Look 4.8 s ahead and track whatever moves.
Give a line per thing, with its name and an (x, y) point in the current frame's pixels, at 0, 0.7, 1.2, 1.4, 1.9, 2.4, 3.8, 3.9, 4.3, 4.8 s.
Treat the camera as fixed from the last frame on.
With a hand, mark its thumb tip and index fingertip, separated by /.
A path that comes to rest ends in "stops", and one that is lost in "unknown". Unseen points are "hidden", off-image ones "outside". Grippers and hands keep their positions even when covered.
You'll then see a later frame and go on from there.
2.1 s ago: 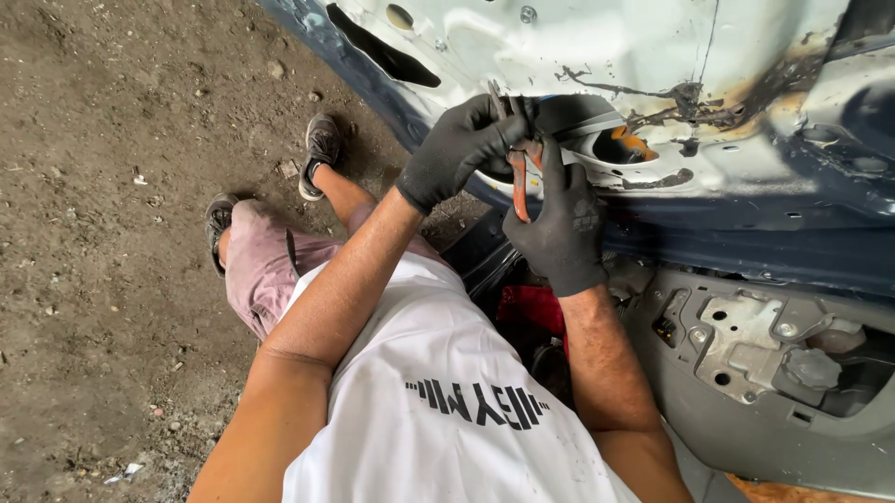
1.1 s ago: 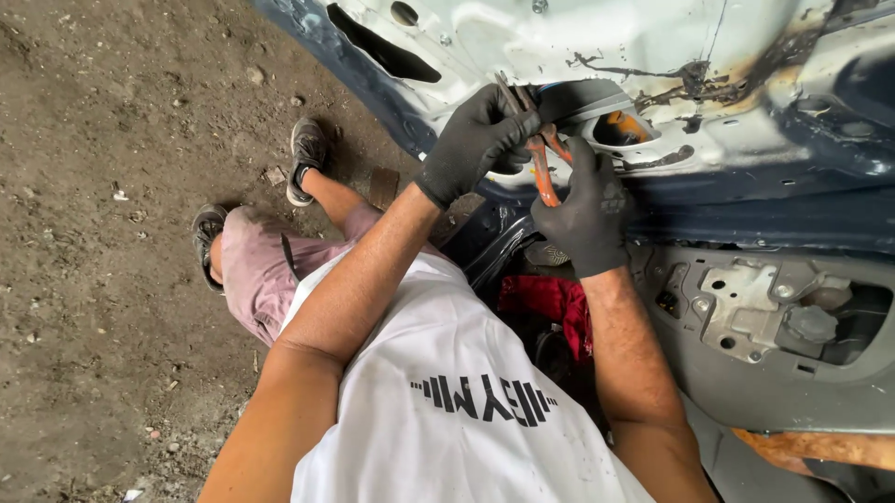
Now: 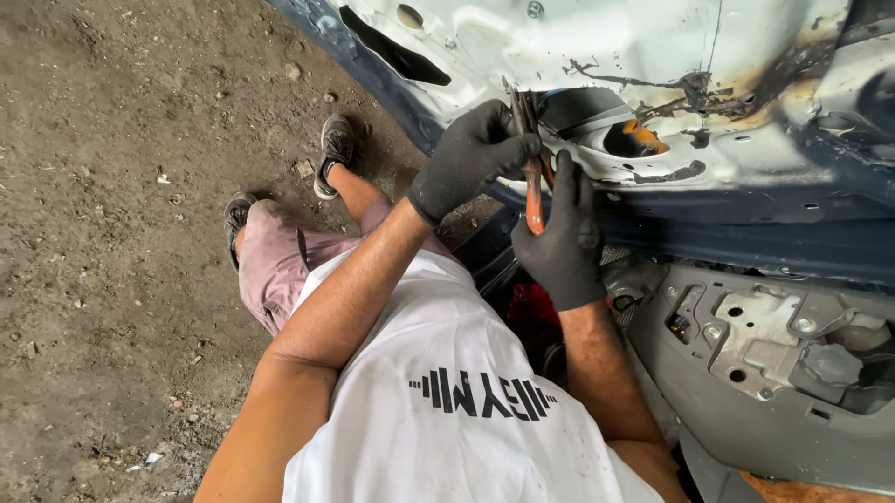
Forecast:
orange-handled long-nose pliers: (531, 159) (529, 161) (525, 163) (525, 155) (524, 147) (523, 146) (515, 148) (514, 149) (521, 161) (508, 158)
left hand: (533, 138)/(518, 140) (533, 141)/(509, 146) (530, 149)/(505, 154) (527, 132)/(506, 141) (525, 123)/(509, 134) (523, 123)/(506, 135) (522, 127)/(501, 132) (520, 127)/(501, 133) (514, 138)/(499, 145) (510, 130)/(500, 129)
right hand: (528, 218)/(566, 151) (532, 219)/(540, 201) (528, 231)/(527, 210) (522, 219)/(527, 199) (515, 204)/(528, 181) (521, 199)/(530, 188) (501, 194)/(512, 176) (503, 194)/(513, 181) (518, 216)/(518, 195) (494, 213)/(498, 203)

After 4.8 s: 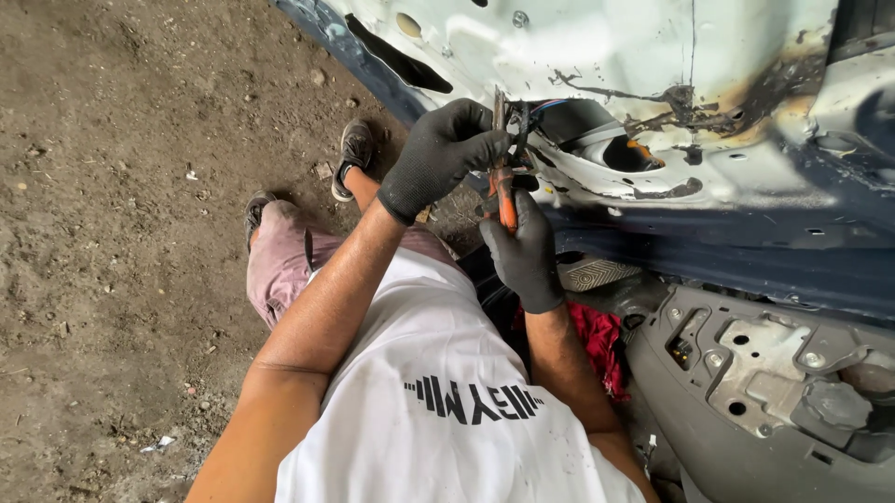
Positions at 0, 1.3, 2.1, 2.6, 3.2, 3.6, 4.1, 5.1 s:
orange-handled long-nose pliers: (501, 165) (383, 187) (449, 148) (444, 152) (446, 141) (456, 133) stops
black door wiring harness: (522, 129) (490, 130) (503, 132) (494, 133) (490, 134) (492, 131) (507, 133) (511, 129)
left hand: (502, 137)/(493, 135) (419, 140)/(422, 147) (498, 106)/(484, 101) (489, 102)/(479, 104) (503, 108)/(487, 105) (511, 105)/(489, 106) (505, 105)/(497, 101) (508, 102)/(498, 91)
right hand: (485, 220)/(490, 209) (517, 133)/(546, 108) (521, 117)/(515, 107) (519, 112)/(519, 114) (517, 104)/(507, 117) (521, 97)/(515, 88) (540, 114)/(533, 104) (544, 123)/(533, 109)

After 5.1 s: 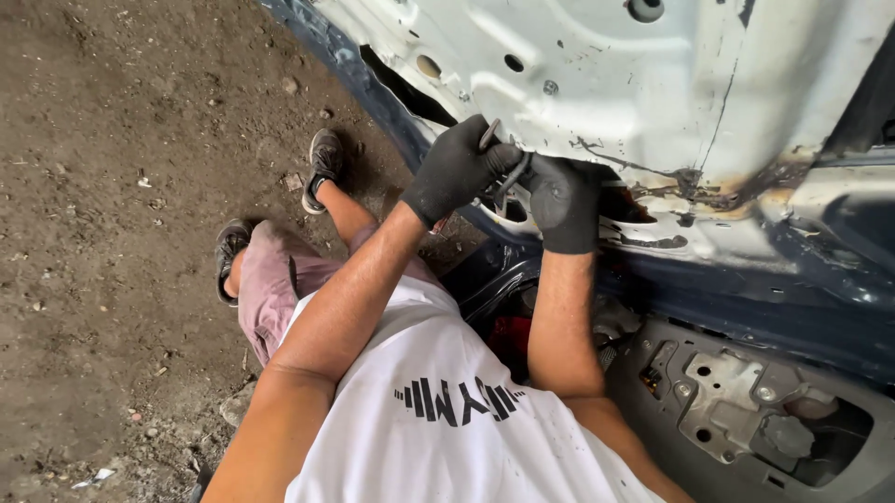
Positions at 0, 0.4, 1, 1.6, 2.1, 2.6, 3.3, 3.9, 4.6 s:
orange-handled long-nose pliers: (463, 177) (456, 207) (490, 235) (510, 220) (513, 218) (513, 219) (431, 245) (450, 282) (497, 209)
black door wiring harness: (513, 173) (520, 181) (536, 193) (535, 178) (536, 176) (531, 176) (522, 178) (522, 178) (501, 158)
left hand: (517, 153)/(505, 139) (511, 170)/(504, 173) (524, 189)/(529, 209) (525, 194)/(505, 181) (526, 187)/(516, 173) (523, 187)/(509, 176) (435, 204)/(441, 205) (461, 235)/(469, 237) (458, 200)/(478, 194)
right hand: (538, 165)/(527, 151) (549, 182)/(557, 155) (473, 283)/(465, 266) (494, 266)/(493, 269) (495, 262)/(496, 267) (499, 257)/(507, 265) (416, 280)/(432, 278) (440, 312)/(456, 279) (495, 261)/(512, 260)

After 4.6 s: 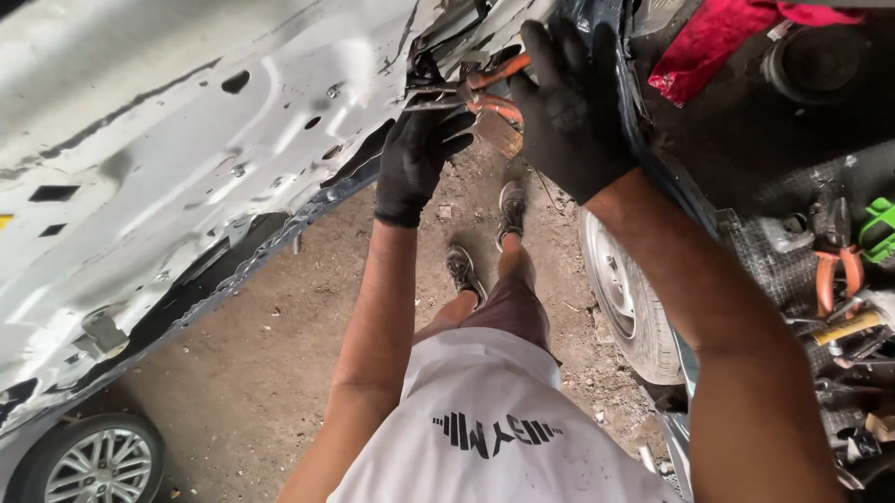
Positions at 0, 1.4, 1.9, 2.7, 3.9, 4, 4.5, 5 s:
orange-handled long-nose pliers: (473, 92) (516, 5) outside (509, 65) (449, 24) (442, 19) outside (422, 11)
black door wiring harness: (424, 78) (430, 63) (448, 47) (446, 62) (440, 64) stops
left hand: (452, 131)/(455, 107) (445, 95)/(461, 88) (449, 81)/(460, 71) (453, 101)/(466, 99) (435, 83)/(467, 78) (431, 83)/(464, 80) (433, 82)/(463, 80) (429, 82)/(470, 101)
right hand: (524, 111)/(530, 91) (533, 87)/(533, 63) (546, 70)/(550, 57) (505, 159)/(495, 122) (527, 109)/(511, 74) (521, 100)/(511, 70) (521, 68)/(512, 40) (517, 75)/(517, 55)

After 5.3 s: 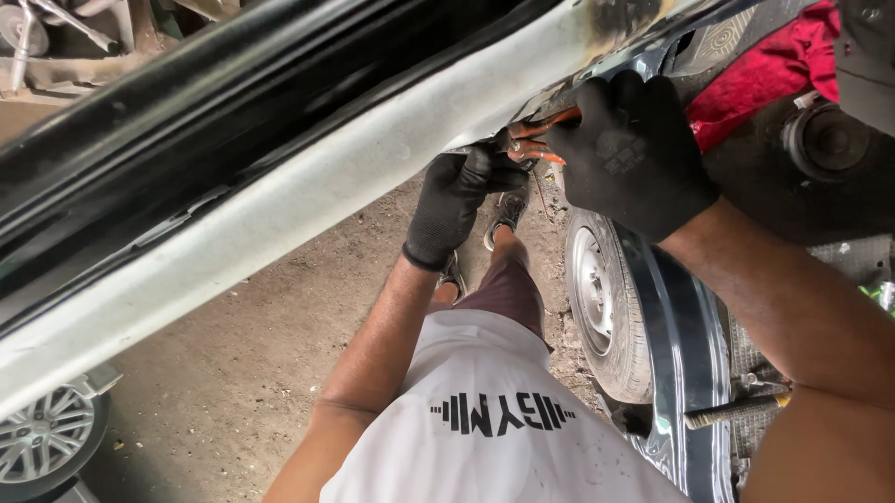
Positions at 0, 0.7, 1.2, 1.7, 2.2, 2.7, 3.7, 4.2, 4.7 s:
orange-handled long-nose pliers: (517, 140) (564, 216) (774, 396) outside hidden hidden hidden hidden hidden
black door wiring harness: (495, 141) (492, 147) (515, 136) (509, 145) (523, 133) (517, 129) (525, 130) (538, 141) (544, 128)
left hand: (478, 153)/(510, 152) (464, 184)/(483, 147) (501, 151)/(513, 132) (504, 156)/(521, 142) (523, 147)/(537, 139) (443, 160)/(440, 159) (490, 143)/(514, 126) (494, 142)/(525, 123) (502, 152)/(526, 126)
right hand: (576, 152)/(574, 136) (581, 244)/(583, 225) (763, 394)/(789, 388) (554, 229)/(554, 197) (518, 143)/(526, 119) (508, 112)/(511, 102) (506, 90)/(511, 87) (514, 110)/(512, 105) (519, 95)/(510, 90)

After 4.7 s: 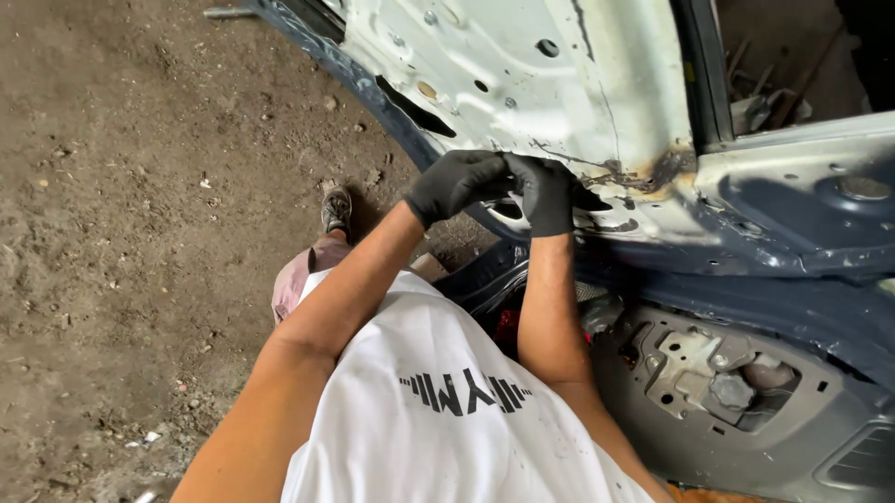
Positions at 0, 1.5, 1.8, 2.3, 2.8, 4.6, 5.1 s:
black door wiring harness: (506, 184) (506, 179) (503, 174) (508, 170) (510, 170) (519, 148) (527, 155)
left hand: (495, 154)/(511, 165) (493, 151)/(500, 174) (492, 153)/(492, 165) (498, 149)/(495, 149) (499, 137)/(494, 153) (515, 122)/(506, 136) (519, 124)/(505, 135)
right hand: (510, 160)/(507, 154) (527, 168)/(519, 162) (530, 161)/(524, 148) (529, 151)/(526, 134) (535, 159)/(524, 147) (542, 136)/(531, 130) (539, 141)/(528, 122)

